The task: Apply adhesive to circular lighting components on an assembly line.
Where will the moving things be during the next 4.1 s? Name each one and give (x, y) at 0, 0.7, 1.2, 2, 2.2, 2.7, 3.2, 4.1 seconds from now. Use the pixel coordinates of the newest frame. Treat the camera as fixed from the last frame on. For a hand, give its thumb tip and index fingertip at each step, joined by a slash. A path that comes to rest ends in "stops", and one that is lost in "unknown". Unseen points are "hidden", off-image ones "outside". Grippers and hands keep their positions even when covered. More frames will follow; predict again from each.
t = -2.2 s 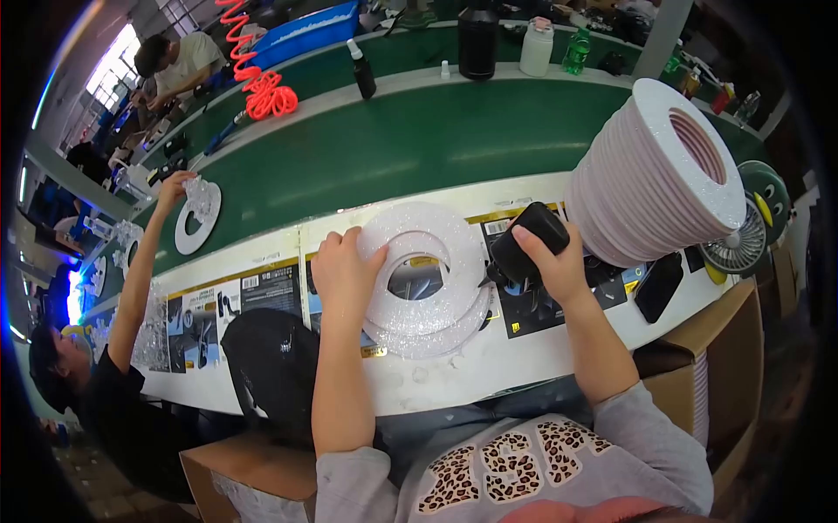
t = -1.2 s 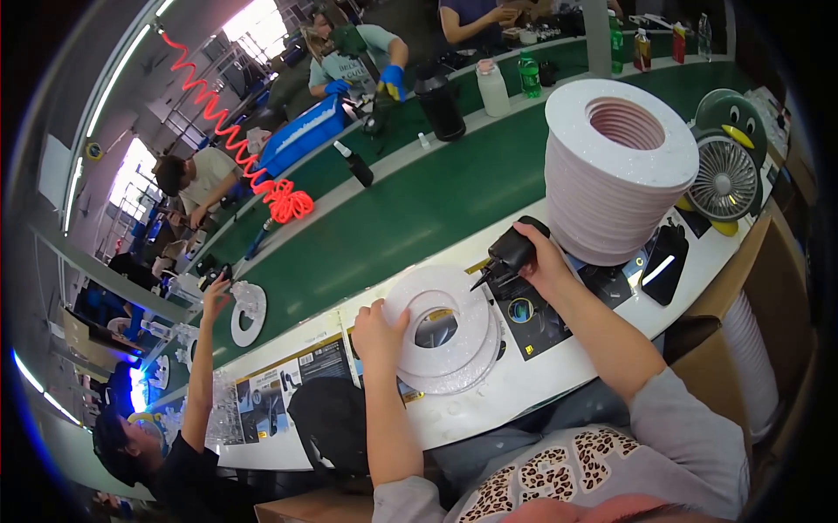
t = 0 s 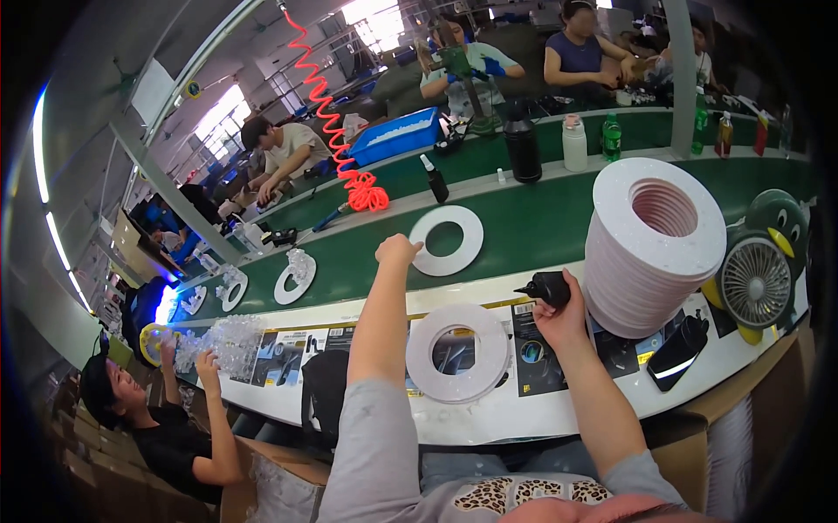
black glue bottle: (549, 289) (549, 290) (552, 293) (540, 304) (540, 305) (538, 305) (541, 304) (550, 296)
white plastic ring: (446, 241) (413, 251) stops
white plastic ring: (457, 352) (463, 351) (487, 356) (484, 353) (484, 353) hidden hidden hidden
left hand: (425, 245)/(402, 250) (456, 334)/(438, 310) (477, 336)/(464, 313) stops
right hand: (565, 269)/(553, 283) (565, 270)/(555, 284) (564, 271)/(558, 285) (532, 296)/(533, 290) (530, 297)/(532, 290) (529, 297)/(531, 291) (530, 296)/(533, 291) (542, 286)/(546, 283)

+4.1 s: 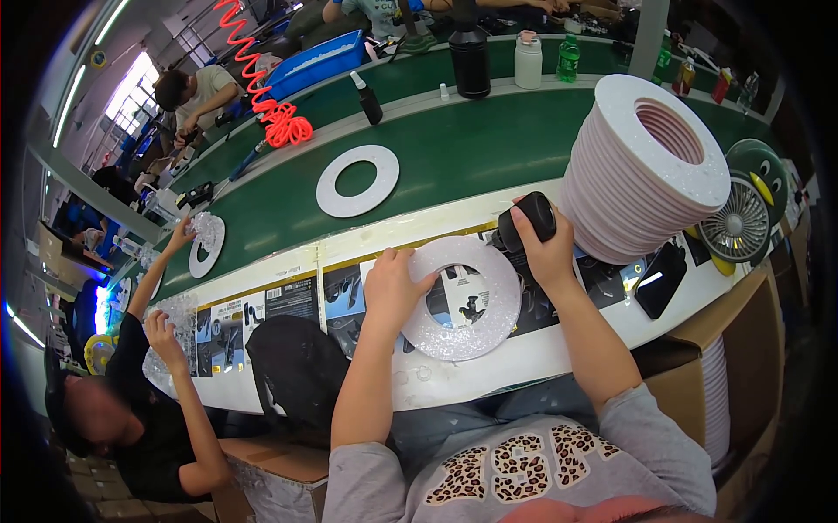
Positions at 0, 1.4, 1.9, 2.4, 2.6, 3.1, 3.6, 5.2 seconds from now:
black glue bottle: (526, 222) hidden (533, 223) (526, 232) (522, 233) (523, 232) (528, 231) (511, 236)
white plastic ring: hidden (458, 296) (458, 296) (459, 296) (459, 296) (460, 296) (458, 297) (435, 280)

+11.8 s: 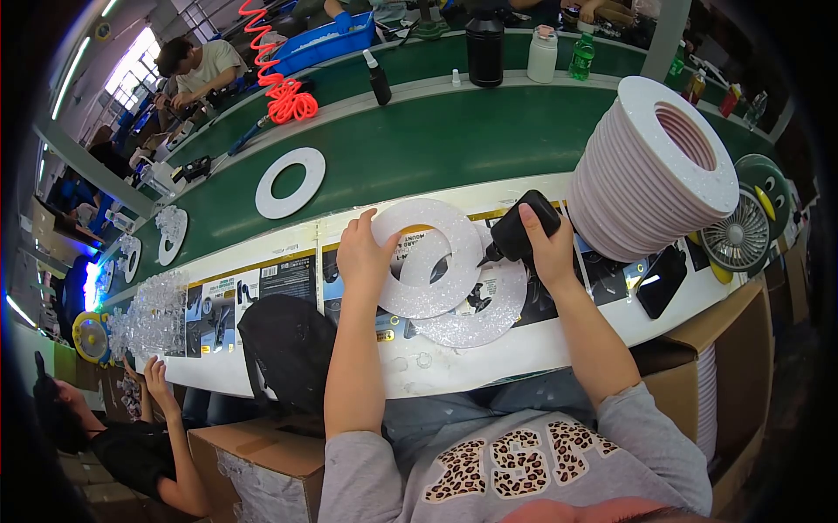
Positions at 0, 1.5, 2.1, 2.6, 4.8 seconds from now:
black glue bottle: hidden (525, 213) (520, 219) (515, 209) (516, 233)
white plastic ring: (423, 258) (452, 261) stops
left hand: (396, 237)/(372, 212) (419, 249)/(394, 226) stops

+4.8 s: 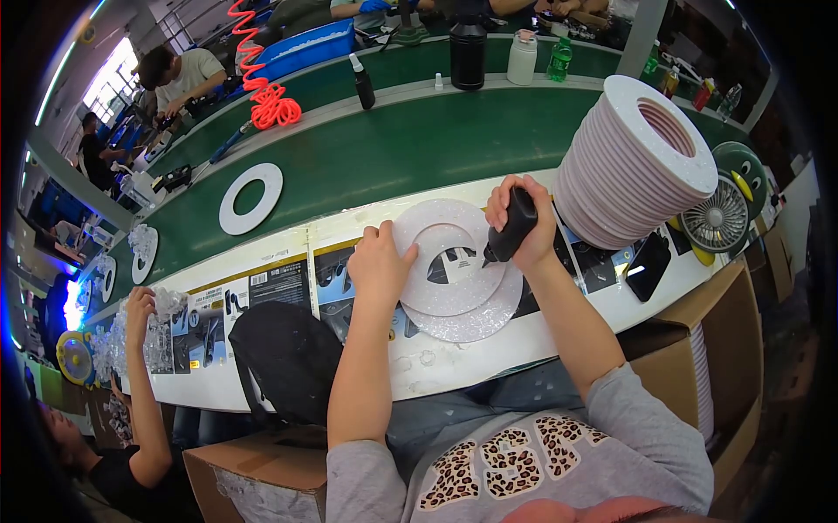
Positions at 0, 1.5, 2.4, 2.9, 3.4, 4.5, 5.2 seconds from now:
black glue bottle: (512, 225) (487, 248) (496, 262) (497, 262) (515, 249) (521, 241) (529, 232)
right hand: (528, 174)/(510, 204) (499, 197)/(482, 231) (504, 211)/(491, 249) (504, 212)/(491, 249) (528, 195)/(513, 230) (532, 191)/(517, 224) (542, 181)/(526, 209)

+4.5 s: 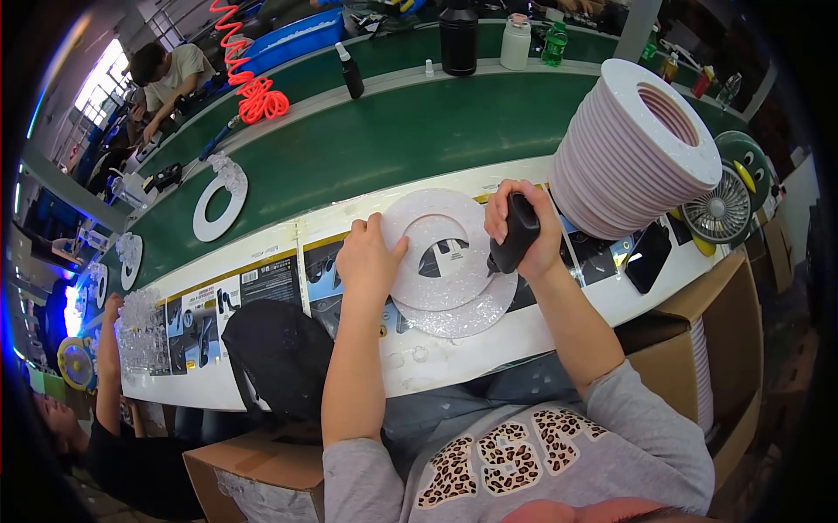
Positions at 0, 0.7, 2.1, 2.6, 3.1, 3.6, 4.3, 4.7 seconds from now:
black glue bottle: (515, 233) (523, 223) (523, 209) (519, 211) stops
white plastic ring: (437, 250) (438, 248) (371, 184) (340, 185) (350, 141) stops
left hand: (403, 242)/(375, 218) (403, 241)/(375, 217) (319, 214)/(325, 213) (294, 215)/(299, 223) (312, 209)/(311, 196) (392, 223)/(381, 215) (420, 255)/(407, 225) (412, 254)/(402, 225)
right hand: (525, 180)/(510, 215) (536, 170)/(519, 199) (544, 176)/(536, 180) (543, 177)/(532, 182) stops

